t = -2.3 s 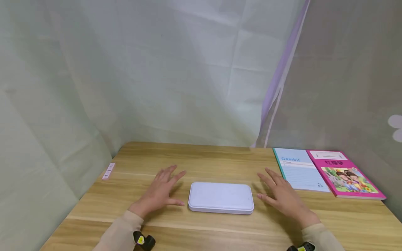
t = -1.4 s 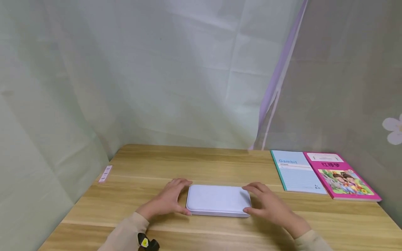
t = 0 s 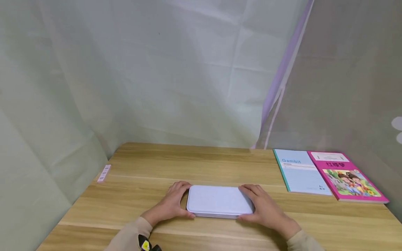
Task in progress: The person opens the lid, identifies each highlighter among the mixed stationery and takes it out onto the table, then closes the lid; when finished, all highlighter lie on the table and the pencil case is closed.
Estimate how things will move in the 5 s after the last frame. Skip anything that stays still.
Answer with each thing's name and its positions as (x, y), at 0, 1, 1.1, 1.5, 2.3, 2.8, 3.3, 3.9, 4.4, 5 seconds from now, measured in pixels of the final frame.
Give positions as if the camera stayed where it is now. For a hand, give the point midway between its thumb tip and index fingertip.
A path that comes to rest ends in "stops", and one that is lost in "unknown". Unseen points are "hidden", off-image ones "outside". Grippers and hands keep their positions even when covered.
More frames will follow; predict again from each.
right hand: (231, 203) (231, 202) (231, 203) (231, 203) (230, 203) (230, 203) (233, 195) (237, 192) (237, 181) (236, 168)

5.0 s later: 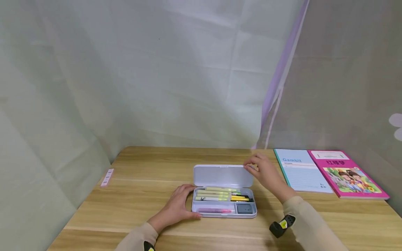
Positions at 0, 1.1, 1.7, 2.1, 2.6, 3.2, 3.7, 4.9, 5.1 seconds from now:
left hand: (192, 203) (192, 203) (192, 203) (192, 203) (192, 202) (191, 202) (189, 196) stops
right hand: (238, 168) (237, 166) (236, 170) (235, 174) (235, 173) (236, 171) (238, 172) (236, 186) (236, 187)

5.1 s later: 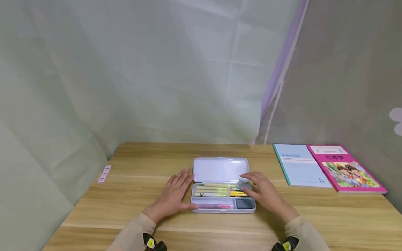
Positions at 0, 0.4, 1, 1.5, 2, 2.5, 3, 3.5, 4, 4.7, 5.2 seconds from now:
pale yellow highlighter: (219, 185) (219, 185) (219, 185) (219, 185) (218, 184) (220, 184) (222, 184) (230, 181) (240, 179) (258, 181) (269, 188)
right hand: (235, 184) (233, 185) (229, 186) (228, 188) (227, 186) (230, 185) (231, 184) (238, 181) (248, 179) (265, 184) (279, 191)

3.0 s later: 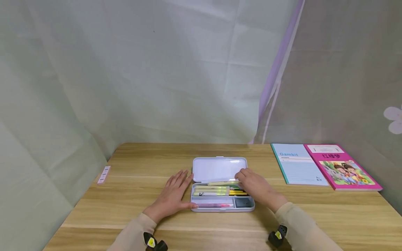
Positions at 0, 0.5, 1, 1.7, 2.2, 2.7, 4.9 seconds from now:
pale yellow highlighter: (221, 183) (229, 180) (240, 178) (257, 181) (268, 187) (271, 192) (281, 197)
right hand: (231, 183) (237, 180) (247, 178) (264, 182) (277, 190) (281, 193) (277, 185)

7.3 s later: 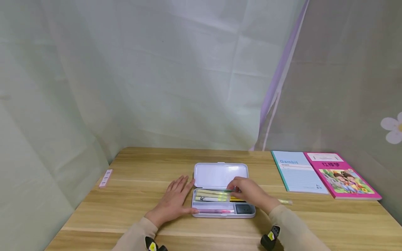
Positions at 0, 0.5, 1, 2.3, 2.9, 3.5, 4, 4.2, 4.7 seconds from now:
pale yellow highlighter: (215, 192) (214, 192) (215, 193) (227, 188) (237, 189) (252, 191) (269, 196) (273, 199) (278, 205)
right hand: (222, 195) (221, 196) (224, 195) (235, 187) (247, 186) (262, 189) (280, 195) (286, 199) (293, 207)

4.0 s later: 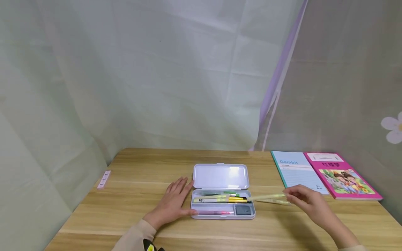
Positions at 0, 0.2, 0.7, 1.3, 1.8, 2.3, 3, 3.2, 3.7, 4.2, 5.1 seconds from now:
pale yellow highlighter: (269, 197) (273, 202) (279, 210) (279, 212) (278, 209) (277, 209) (283, 213) stops
right hand: (279, 196) (286, 200) (293, 208) (290, 211) (286, 210) (286, 211) (288, 206) (289, 200) (284, 188) (263, 183) (231, 190)

